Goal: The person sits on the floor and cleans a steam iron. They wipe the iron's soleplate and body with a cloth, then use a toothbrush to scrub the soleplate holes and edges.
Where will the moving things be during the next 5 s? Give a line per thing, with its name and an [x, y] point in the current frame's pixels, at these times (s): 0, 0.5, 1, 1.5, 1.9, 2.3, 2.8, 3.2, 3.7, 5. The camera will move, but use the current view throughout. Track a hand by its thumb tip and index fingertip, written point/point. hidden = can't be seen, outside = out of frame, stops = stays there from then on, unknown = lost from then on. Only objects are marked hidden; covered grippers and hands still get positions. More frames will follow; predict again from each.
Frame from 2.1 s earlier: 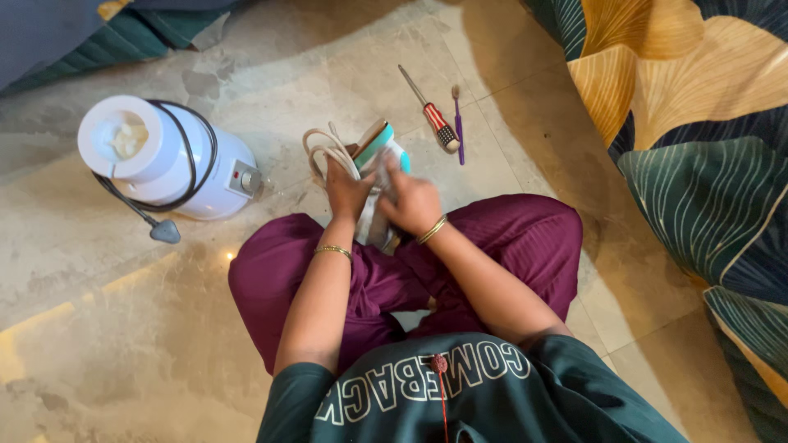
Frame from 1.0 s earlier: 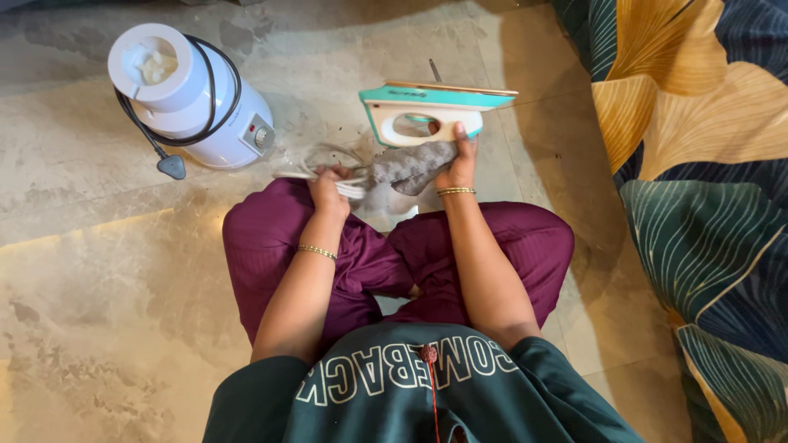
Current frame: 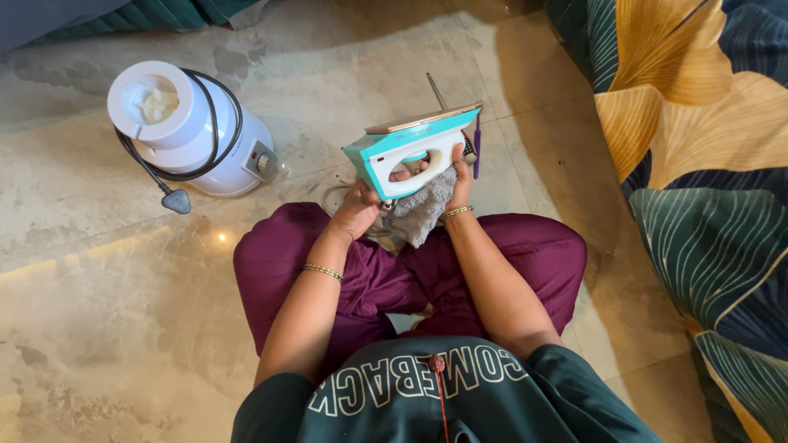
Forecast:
teal and white steam iron: [410, 149] [405, 156] [382, 150] [376, 151] [377, 154] [378, 157] [377, 161] [374, 162] [379, 162] [390, 161]
grey cleaning cloth: [420, 209] [428, 216] [408, 172] [386, 186] [390, 182] [396, 177] [388, 181] [386, 179] [395, 175] [410, 170]
left hand: [374, 197]/[392, 169] [339, 166]/[393, 164] [334, 167]/[372, 156] [327, 170]/[360, 156] [333, 170]/[363, 157] [335, 168]/[368, 159] [330, 169]/[361, 156] [333, 169]/[363, 159] [338, 163]/[370, 156] [341, 162]/[381, 157]
right hand: [464, 145]/[430, 151] [459, 147]/[427, 150] [418, 183]/[407, 160] [389, 200]/[374, 181] [396, 197]/[385, 180] [400, 192]/[391, 174] [392, 198]/[380, 181] [391, 196]/[379, 177] [402, 191]/[389, 167] [419, 173]/[409, 147]

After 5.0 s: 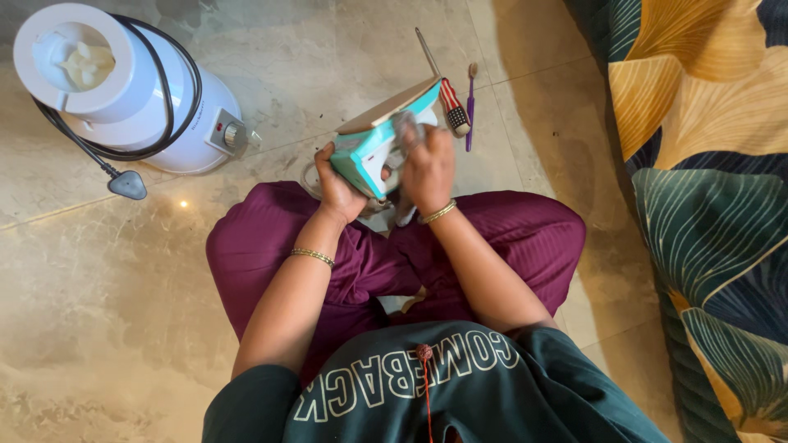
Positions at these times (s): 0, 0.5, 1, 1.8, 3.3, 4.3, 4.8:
grey cleaning cloth: [405, 150] [376, 168] [403, 143] [427, 160] [400, 143] [408, 143] [386, 162]
right hand: [416, 153]/[405, 124] [389, 179]/[375, 158] [408, 162]/[400, 136] [430, 143]/[439, 112] [406, 163]/[395, 138] [414, 163]/[411, 140] [393, 179]/[382, 158]

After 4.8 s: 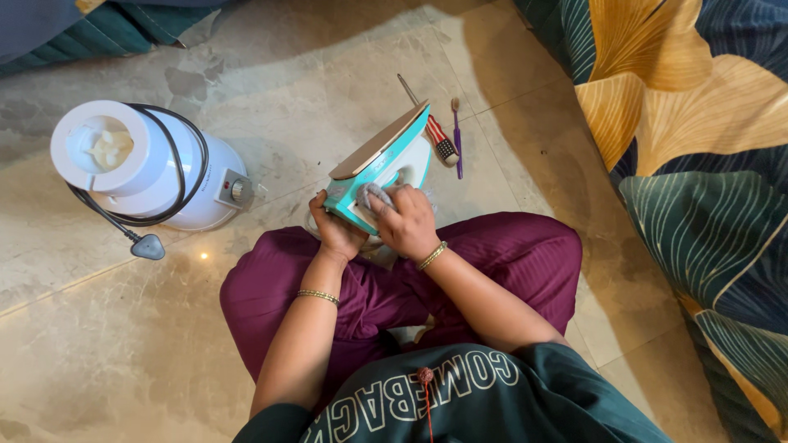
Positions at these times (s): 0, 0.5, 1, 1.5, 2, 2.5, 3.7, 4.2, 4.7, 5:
teal and white steam iron: [379, 169] [373, 169] [377, 171] [381, 176] [383, 172] [396, 163] [377, 206] [371, 209] [373, 198] [375, 193]
grey cleaning cloth: [374, 199] [393, 179] [411, 161] [425, 160] [413, 217] [420, 211] [398, 163] [385, 181] [418, 241] [420, 237]
left hand: [320, 192]/[357, 177] [312, 191]/[352, 179] [315, 190]/[359, 181] [318, 192]/[365, 187] [312, 192]/[360, 186] [331, 183]/[353, 178] [353, 192]/[350, 169] [358, 187]/[350, 184] [348, 173]/[352, 179] [346, 176]/[358, 176]
right hand: [383, 215]/[369, 197] [406, 190]/[394, 163] [415, 182]/[407, 153] [430, 168]/[427, 141] [424, 155]/[419, 133] [435, 149]/[435, 135] [386, 189]/[393, 151] [383, 196]/[383, 172] [366, 260]/[356, 227] [361, 231]/[356, 192]

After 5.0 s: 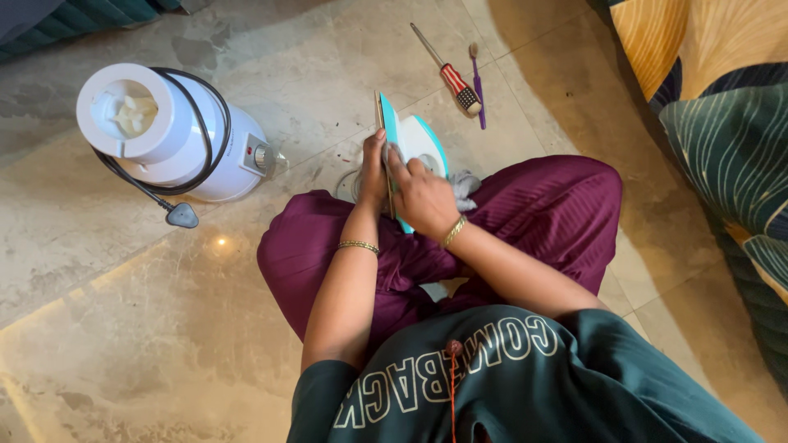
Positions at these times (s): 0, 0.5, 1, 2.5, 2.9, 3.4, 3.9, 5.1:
teal and white steam iron: [406, 154] [400, 163] [399, 167] [398, 160] [403, 170] [404, 167] [402, 158] [411, 166]
grey cleaning cloth: [461, 191] [465, 172] [461, 195] [459, 192] [460, 216] [457, 182] [456, 193] [459, 216]
left hand: [376, 138]/[387, 138] [355, 139]/[383, 121] [351, 141]/[380, 134] [352, 137]/[376, 129] [354, 136]/[380, 127] [361, 139]/[372, 122] [357, 134]/[384, 126] [363, 132]/[387, 127]
right hand: [400, 190]/[391, 150] [390, 163]/[383, 116] [389, 204]/[382, 165] [392, 199]/[382, 159] [417, 250]/[398, 218] [388, 162]/[378, 125] [401, 202]/[388, 165] [423, 239]/[406, 203]

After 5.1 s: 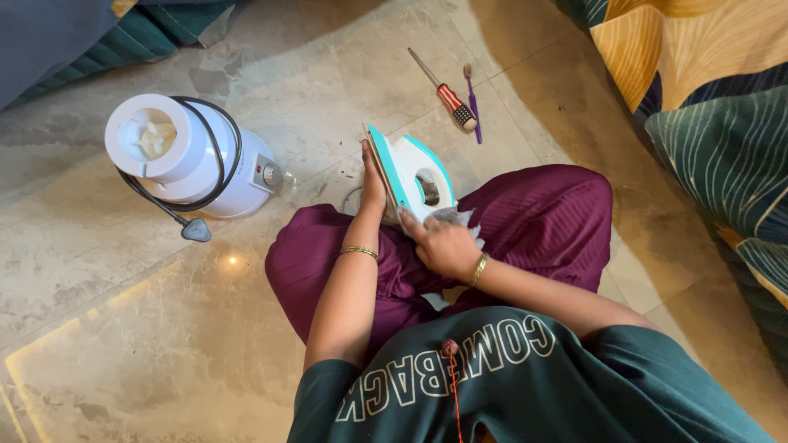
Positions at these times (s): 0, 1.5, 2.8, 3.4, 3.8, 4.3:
teal and white steam iron: [408, 177] [410, 174] [407, 173] [404, 174] [391, 190] [394, 177]
grey cleaning cloth: [453, 221] [456, 211] [412, 217] [416, 221] [419, 218] [420, 229]
right hand: [420, 245]/[403, 210] [426, 224]/[409, 192] [376, 162]/[371, 120] [401, 215]/[400, 178] [361, 149]/[367, 118] [388, 222]/[385, 193]

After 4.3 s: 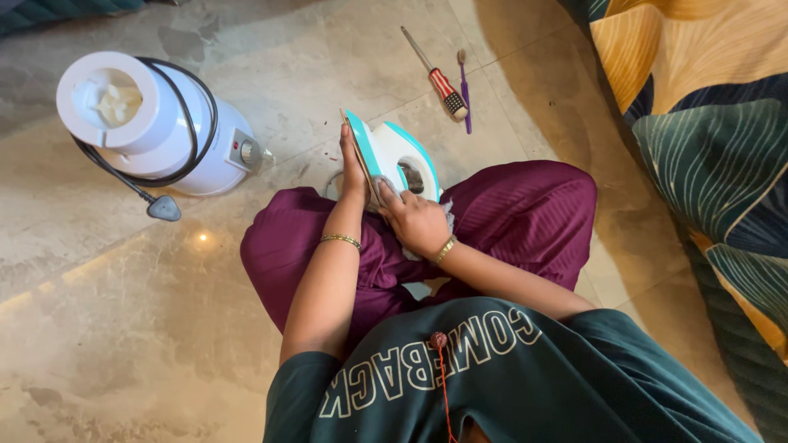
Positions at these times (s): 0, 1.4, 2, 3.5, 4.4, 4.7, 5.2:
grey cleaning cloth: [415, 221] [410, 246] [434, 256] [409, 205] [411, 204] stops
left hand: [340, 130]/[365, 123] [338, 134]/[366, 126] [334, 132]/[359, 121] [362, 144]/[366, 136] [367, 146]/[368, 136] [368, 144]/[369, 136] [374, 142]/[372, 139]
right hand: [382, 212]/[381, 182] [376, 199]/[375, 167] [439, 203]/[415, 205] [411, 194]/[400, 160] [419, 189]/[404, 159] [412, 187]/[400, 154] [411, 170]/[396, 139]

